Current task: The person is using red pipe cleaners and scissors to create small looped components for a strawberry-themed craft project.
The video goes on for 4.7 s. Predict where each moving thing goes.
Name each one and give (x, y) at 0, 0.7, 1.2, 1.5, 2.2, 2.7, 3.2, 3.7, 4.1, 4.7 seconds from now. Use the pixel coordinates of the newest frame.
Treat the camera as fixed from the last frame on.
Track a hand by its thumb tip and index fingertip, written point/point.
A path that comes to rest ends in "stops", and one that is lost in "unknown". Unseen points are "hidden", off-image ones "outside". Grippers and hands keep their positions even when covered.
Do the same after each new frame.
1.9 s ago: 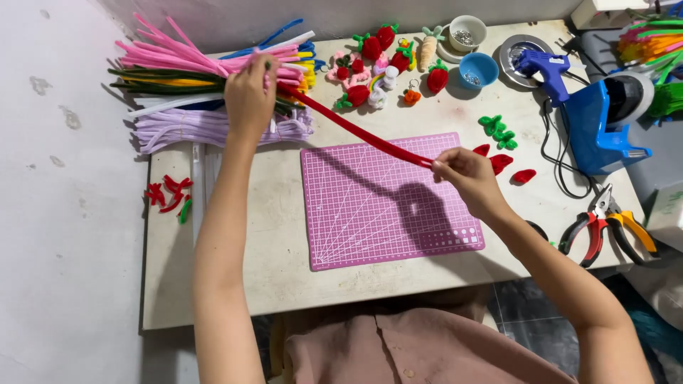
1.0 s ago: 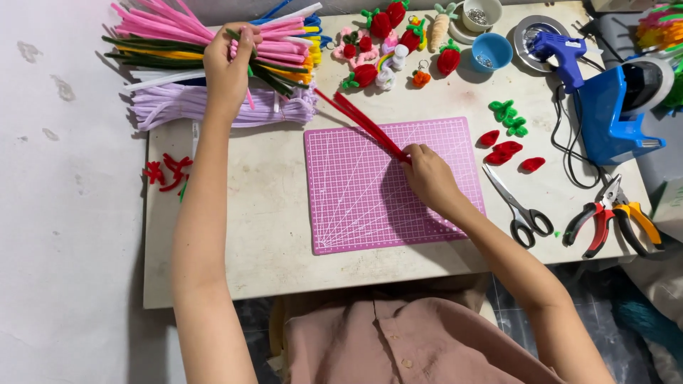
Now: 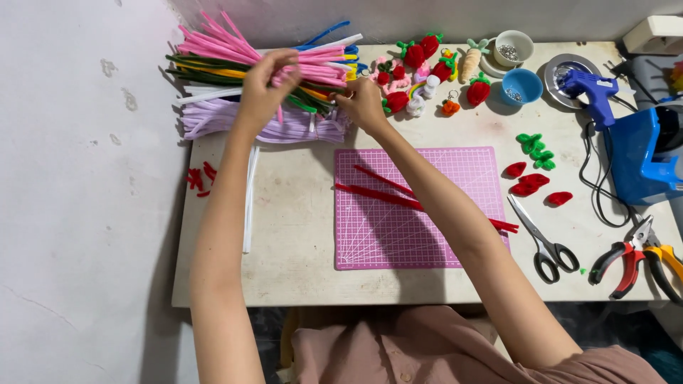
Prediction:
bunch of red pipe cleaners: (422, 206) (422, 206) (424, 204) (400, 197) (268, 211) (286, 221) (300, 229) stops
single red pipe cleaner: hidden (428, 171) (428, 193) hidden hidden hidden (248, 200) (436, 231) (490, 271) (591, 287)
bundle of pink, green and yellow pipe cleaners: (265, 66) (274, 73) stops
left hand: (304, 74)/(299, 55) (320, 110)/(322, 79) (418, 227)/(431, 180) (402, 224)/(369, 205) (297, 234)/(266, 214) (289, 233)/(281, 218) (243, 233)/(253, 220) (407, 289)/(418, 298) (433, 301)/(428, 322) (343, 256)/(347, 248)
right hand: (330, 95)/(339, 101) (517, 199)/(516, 206) (437, 223)/(446, 192) (422, 225)/(421, 220) (419, 270)/(406, 256) (480, 240)/(464, 225) (461, 242)/(447, 228) (452, 272)/(425, 238) (574, 210)/(547, 240) (469, 259)/(449, 237)

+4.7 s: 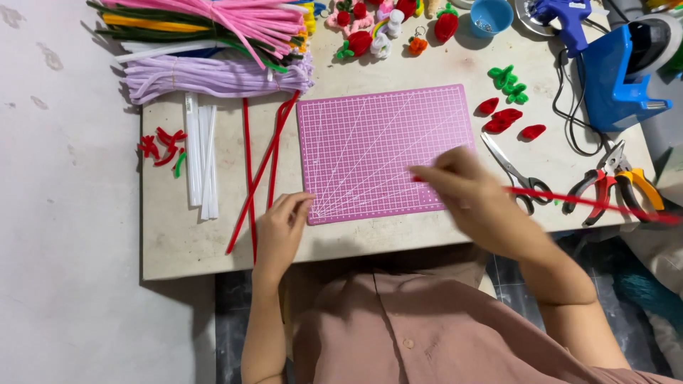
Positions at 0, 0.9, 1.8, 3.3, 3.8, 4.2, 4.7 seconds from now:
single red pipe cleaner: (550, 196) (406, 199) (406, 204) (395, 178) (400, 167) (398, 149) (394, 159)
left hand: (310, 204)/(314, 196) (319, 217)/(320, 214) (321, 216)/(319, 214) (377, 160)/(378, 155) (388, 172)/(392, 171) (398, 151)/(401, 150) (387, 143)/(390, 145)
right hand: (433, 188)/(410, 167) (330, 217)/(328, 212) (346, 217)/(347, 210) (391, 179)/(392, 191) (407, 167)/(415, 171) (404, 143)/(402, 140) (391, 163)/(389, 163)

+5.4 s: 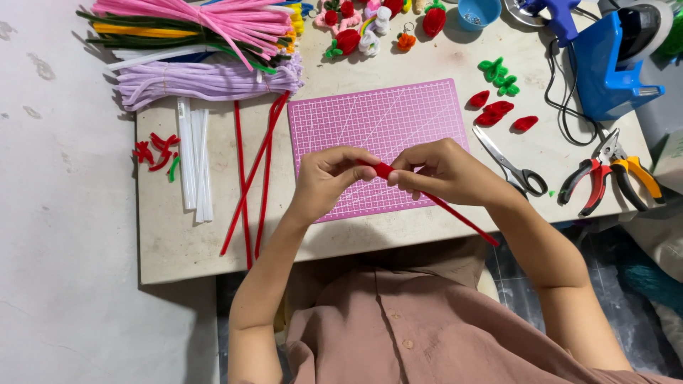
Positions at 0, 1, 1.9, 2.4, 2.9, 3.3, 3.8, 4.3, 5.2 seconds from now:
single red pipe cleaner: (385, 172) (394, 151) (385, 162) (381, 155) (389, 147) (389, 151) (381, 143) (383, 159) (383, 155)
left hand: (379, 171)/(379, 158) (395, 153)/(396, 147) (383, 162)/(379, 150) (372, 148)/(369, 141) (381, 153)/(387, 152) (390, 155)/(391, 151) (378, 136)/(379, 150) (386, 165)/(386, 146) (367, 150)/(375, 147)
right hand: (393, 176)/(393, 189) (399, 149)/(396, 139) (400, 154)/(392, 145) (386, 164)/(378, 158) (399, 145)/(393, 135) (400, 144)/(402, 136) (380, 154)/(379, 148) (390, 165)/(387, 172) (395, 162)/(393, 164)

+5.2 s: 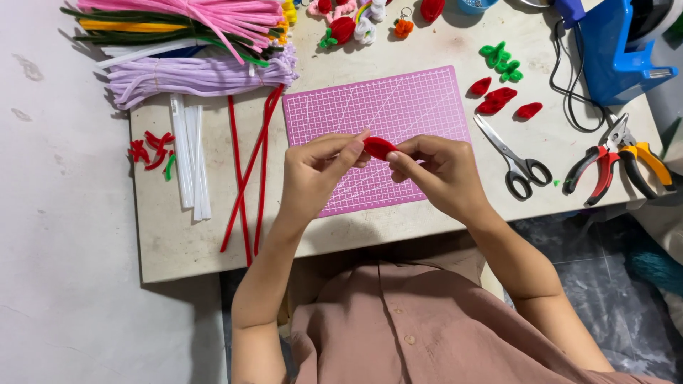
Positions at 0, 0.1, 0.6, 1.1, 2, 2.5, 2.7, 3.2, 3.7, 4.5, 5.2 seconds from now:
single red pipe cleaner: (379, 148) (379, 152) (368, 156) (367, 154) (384, 151) (388, 157) (382, 157) (383, 161) (367, 155) (372, 150) (377, 155)
left hand: (363, 144)/(370, 140) (364, 149)/(366, 141) (357, 151)/(354, 149) (362, 147)/(362, 148) (372, 149)/(371, 150) (377, 151)/(377, 153) (373, 158)/(372, 159) (372, 156)/(374, 158) (356, 152)/(357, 155) (372, 151)/(369, 148) (368, 159)/(371, 149)
right hand: (392, 155)/(390, 157) (391, 158)/(389, 160) (382, 161)/(380, 165) (399, 158)/(393, 154) (386, 158)/(387, 161) (377, 162)/(369, 156) (393, 141)/(388, 144) (398, 131)/(392, 131) (416, 120)/(410, 119) (381, 150)/(401, 124) (382, 171)/(400, 114)

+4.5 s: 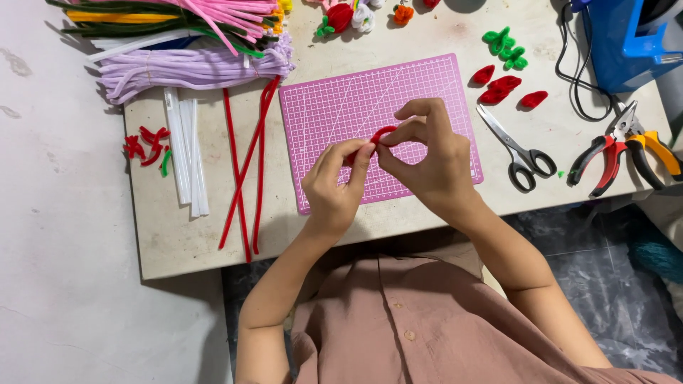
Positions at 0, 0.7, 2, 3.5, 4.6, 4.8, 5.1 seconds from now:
single red pipe cleaner: (371, 144) (376, 150) (351, 149) (357, 184) (406, 149) (403, 154) (412, 158)
black-handled scissors: (518, 151) (518, 151) (518, 151) (417, 206) (529, 160) stops
short red pipe cleaner piece: hidden hidden hidden (398, 157) (375, 79) (359, 90) (339, 102)
left hand: (371, 145)/(368, 142) (367, 154)/(370, 143) (348, 152)/(346, 146) (375, 184)/(373, 174) (399, 139)/(392, 120) (384, 91)/(387, 68) (331, 110)/(342, 109)
right hand: (381, 144)/(401, 117) (381, 166)/(400, 107) (489, 115)/(501, 110) (414, 233)/(434, 241) (414, 136)/(409, 128) (416, 138)/(407, 134) (423, 141)/(415, 137)

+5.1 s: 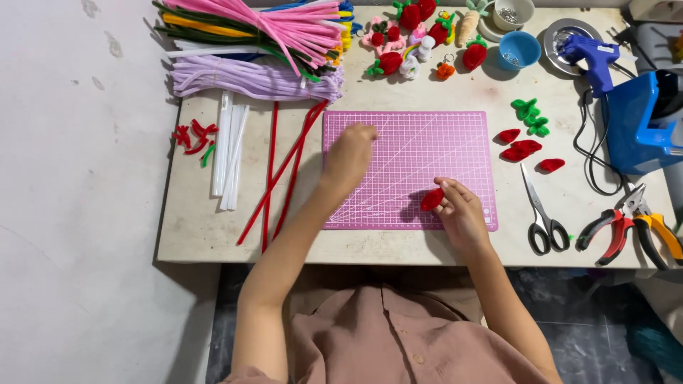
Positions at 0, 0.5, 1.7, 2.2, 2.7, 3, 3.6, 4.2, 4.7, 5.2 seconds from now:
single red pipe cleaner: (431, 199) (404, 194) (397, 179) (402, 181) (395, 183) (395, 182) (401, 173) stops
left hand: (365, 143)/(375, 145) (351, 170)/(357, 150) (402, 181)/(403, 166) (395, 184)/(401, 176) (396, 186)/(396, 172) (392, 181)/(395, 172) (396, 174)/(392, 158) (408, 180)/(408, 165) stops
right hand: (444, 185)/(437, 181) (417, 179)/(417, 169) (407, 181)/(410, 178) (406, 183)/(401, 177) (402, 186)/(413, 169) (398, 182)/(413, 176) (405, 182)/(406, 167) (417, 177)/(418, 165) (414, 175)/(411, 172) (411, 177)/(414, 168)

